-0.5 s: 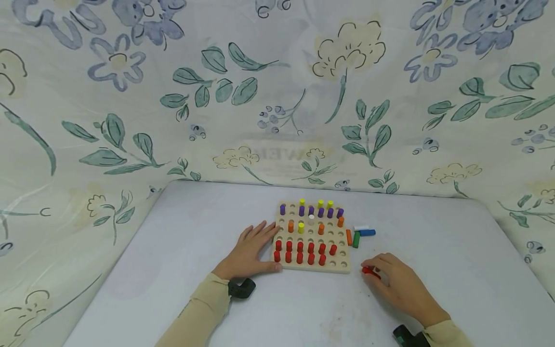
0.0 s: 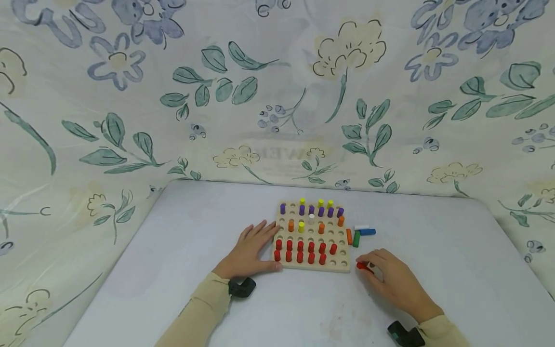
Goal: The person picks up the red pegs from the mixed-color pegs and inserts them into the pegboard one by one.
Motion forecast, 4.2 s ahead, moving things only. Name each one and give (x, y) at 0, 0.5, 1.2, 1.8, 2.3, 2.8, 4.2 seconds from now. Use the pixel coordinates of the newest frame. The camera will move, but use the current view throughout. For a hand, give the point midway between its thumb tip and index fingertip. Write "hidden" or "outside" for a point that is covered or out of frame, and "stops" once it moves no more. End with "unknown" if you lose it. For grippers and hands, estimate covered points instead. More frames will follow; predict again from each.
red cylindrical peg: (364, 267) (358, 263) (349, 256) (340, 256) (336, 258) stops
right hand: (345, 266) (339, 262) (331, 257) (323, 257) stops

